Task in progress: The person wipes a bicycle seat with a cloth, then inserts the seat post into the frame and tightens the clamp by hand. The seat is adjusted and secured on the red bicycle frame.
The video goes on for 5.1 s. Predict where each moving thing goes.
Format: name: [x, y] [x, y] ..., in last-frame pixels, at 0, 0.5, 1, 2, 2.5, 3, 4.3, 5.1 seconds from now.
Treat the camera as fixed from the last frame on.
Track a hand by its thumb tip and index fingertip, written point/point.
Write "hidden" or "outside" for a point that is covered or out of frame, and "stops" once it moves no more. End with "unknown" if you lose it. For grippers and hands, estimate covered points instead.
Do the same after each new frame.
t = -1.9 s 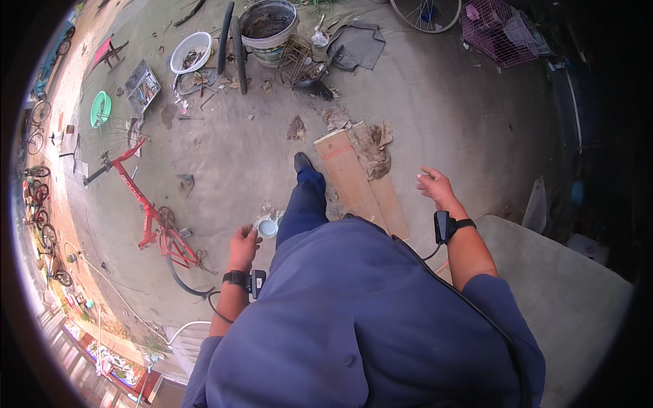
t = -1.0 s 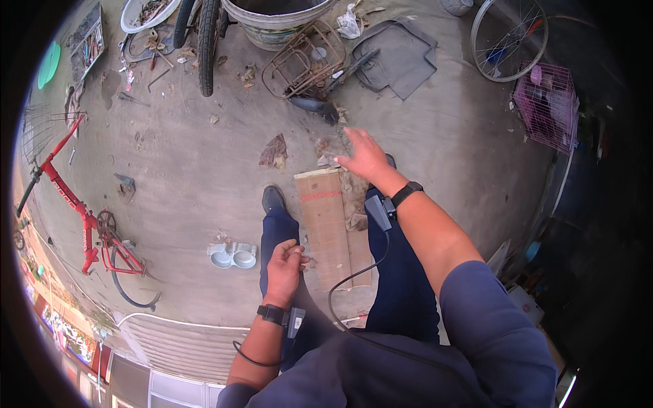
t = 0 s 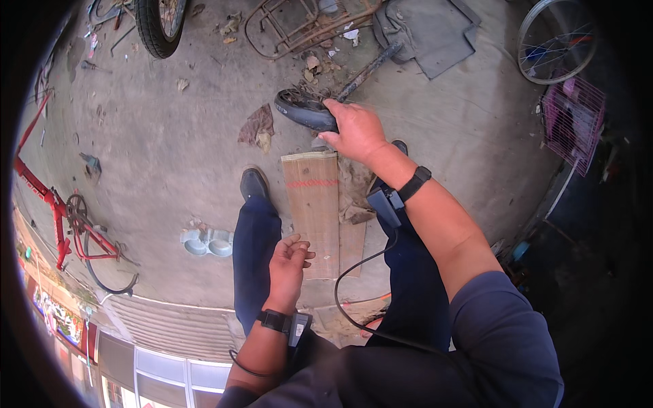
black bicycle seat with post: [308, 110] [278, 222] [233, 200] [185, 211] [130, 352] hidden hidden hidden
dirty beige cloth: [322, 144] [322, 144] [322, 144] [337, 154] [472, 222] [568, 266] hidden hidden
left hand: [302, 246]/[300, 237] [267, 259]/[261, 215] [214, 237]/[231, 210] [167, 259]/[199, 218] [136, 389]/[152, 341] unknown
right hand: [324, 136]/[329, 108] [326, 246]/[312, 192] [299, 161]/[288, 158] [363, 144]/[362, 137] [498, 236]/[495, 199] [582, 257]/[577, 243] unknown

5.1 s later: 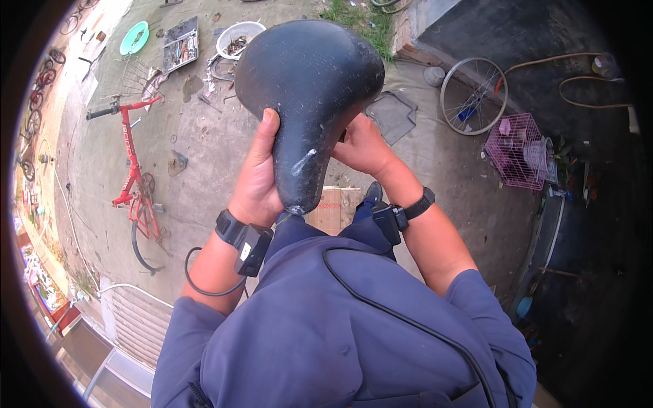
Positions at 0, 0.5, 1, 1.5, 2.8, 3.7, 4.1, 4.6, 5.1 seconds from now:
black bicycle seat with post: [306, 92] [379, 64] [387, 56] [394, 56] [375, 85] [346, 159] [335, 177] [328, 124] [342, 133]
dirty beige cloth: [362, 131] [322, 129] [335, 113] [344, 117] [262, 126] [337, 103] [340, 122] [371, 208] [283, 187]
left hand: [264, 110]/[307, 110] [313, 141]/[293, 113] [337, 127]/[318, 86] [336, 109]/[331, 110] [267, 144]/[265, 123] [310, 104]/[328, 87] [321, 122]/[340, 113] [352, 204]/[373, 201] [276, 111]/[287, 108]
right hand: [317, 148]/[317, 119] [349, 102]/[350, 87] [353, 87]/[358, 78] [361, 87]/[362, 77] [380, 104]/[367, 95] [347, 173]/[344, 160] [352, 170]/[359, 160] [359, 156]/[366, 146] [362, 163]/[360, 154]

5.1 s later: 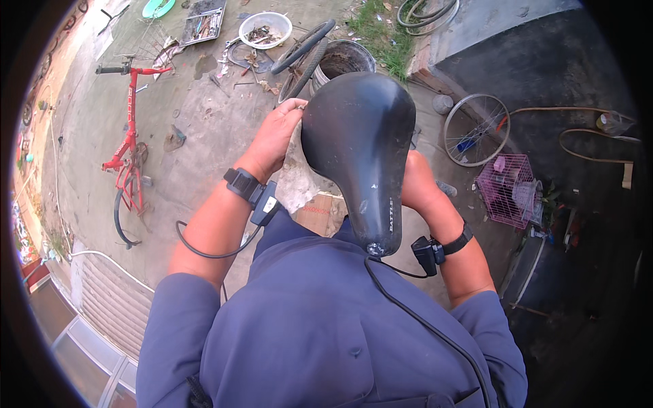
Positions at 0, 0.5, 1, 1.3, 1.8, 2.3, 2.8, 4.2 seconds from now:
black bicycle seat with post: [362, 143] [375, 138] [357, 74] [383, 83] [340, 72] [361, 86] [355, 115] [432, 48]
dirty beige cloth: [296, 184] [372, 61] [475, 148] [342, 39] [431, 97] [403, 147] [357, 157] [302, 171]
left hand: [305, 107]/[315, 107] [350, 75]/[356, 56] [422, 137]/[443, 114] [306, 48]/[311, 37] [396, 106]/[409, 91] [396, 158]/[397, 146] [351, 173]/[361, 163] [310, 180]/[302, 161]
right hand: [376, 175]/[375, 166] [371, 169]/[369, 156] [381, 111]/[375, 91] [359, 114]/[359, 119] [357, 88]/[348, 79] [351, 147]/[356, 132] [374, 158]/[380, 150] [416, 59]/[393, 55]

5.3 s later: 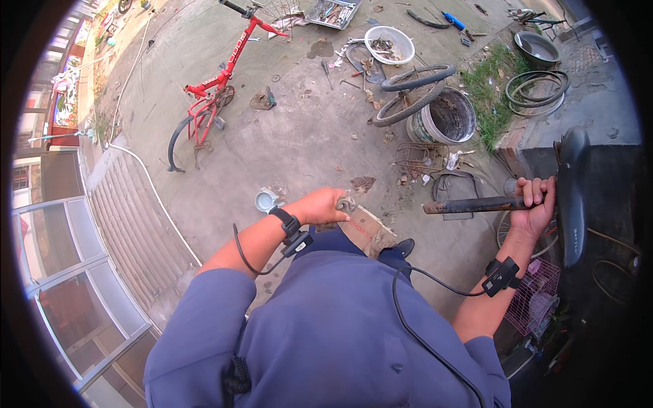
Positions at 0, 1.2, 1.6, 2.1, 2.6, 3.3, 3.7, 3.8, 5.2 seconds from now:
black bicycle seat with post: [571, 194] [384, 45] [300, 18] [196, 47] [153, 101] [144, 102] [146, 102] [146, 102] [144, 90]
dirty beige cloth: [346, 205] [230, 200] [221, 196] stops
left hand: [349, 220]/[346, 205] [206, 200]/[197, 198] [204, 173]/[208, 178] [174, 67]/[183, 80] [132, 100]/[136, 102] [127, 111]/[133, 120] [131, 111]/[137, 119] [131, 111]/[137, 119] [131, 97]/[135, 106]
right hand: [551, 177]/[543, 190] [386, 79]/[383, 74] [299, 42]/[302, 39] [211, 68]/[206, 62] [173, 97]/[168, 102] [164, 89]/[158, 87] [158, 92]/[159, 93] [157, 92]/[158, 93] [153, 75]/[158, 82]

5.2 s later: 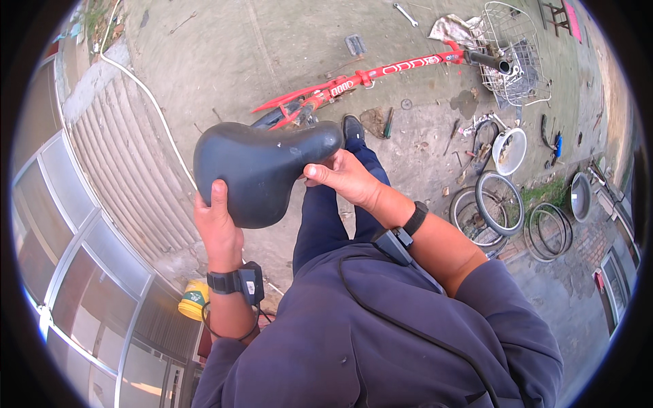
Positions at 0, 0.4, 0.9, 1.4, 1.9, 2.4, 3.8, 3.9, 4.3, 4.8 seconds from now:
black bicycle seat with post: [257, 168] [237, 157] [238, 159] [247, 157] [261, 146] [254, 143] [203, 156] [199, 158] [221, 169] [227, 153]
left hand: [216, 182]/[215, 170] [192, 163]/[200, 156] [194, 168]/[200, 159] [203, 165]/[205, 157] [213, 154]/[213, 144] [197, 151]/[203, 130] [189, 216]/[188, 196] [197, 212]/[191, 194] [286, 111]/[287, 102] [272, 100]/[277, 103]
right hand: [303, 168]/[295, 156] [276, 155]/[269, 146] [278, 159]/[269, 146] [294, 153]/[283, 142] [319, 132]/[300, 133] [340, 120]/[343, 92] [293, 106]/[295, 92] [293, 106]/[295, 93] [294, 107]/[295, 93] [320, 98]/[318, 82]

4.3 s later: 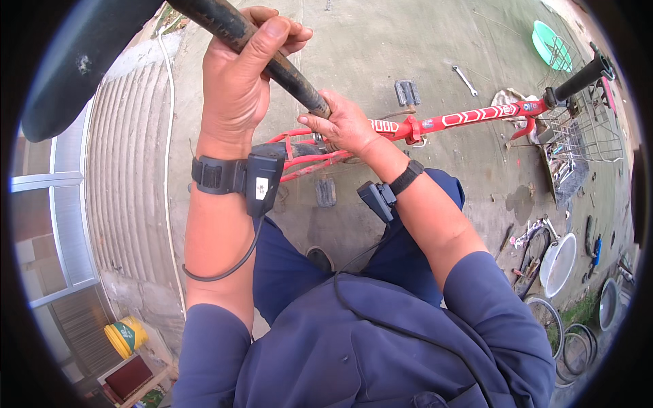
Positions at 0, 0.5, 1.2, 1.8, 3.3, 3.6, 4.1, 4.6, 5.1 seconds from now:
black bicycle seat with post: [87, 51] [110, 21] [113, 20] [119, 18] [122, 34] [97, 34] [78, 67] [285, 48] [296, 48]
left hand: [261, 22]/[274, 20] [249, 6]/[257, 30] [249, 5]/[258, 33] [265, 5]/[263, 42] [299, 29]/[281, 45] [269, 20]/[264, 42] [271, 12]/[273, 48] [290, 110]/[296, 102] [327, 143]/[326, 139]
right hand: [302, 124]/[311, 110] [347, 145]/[349, 124] [356, 140]/[356, 128] [355, 140]/[355, 130] [359, 139]/[356, 130] [357, 141]/[355, 130] [316, 123]/[316, 85] [277, 93]/[294, 92] [281, 91]/[299, 90]

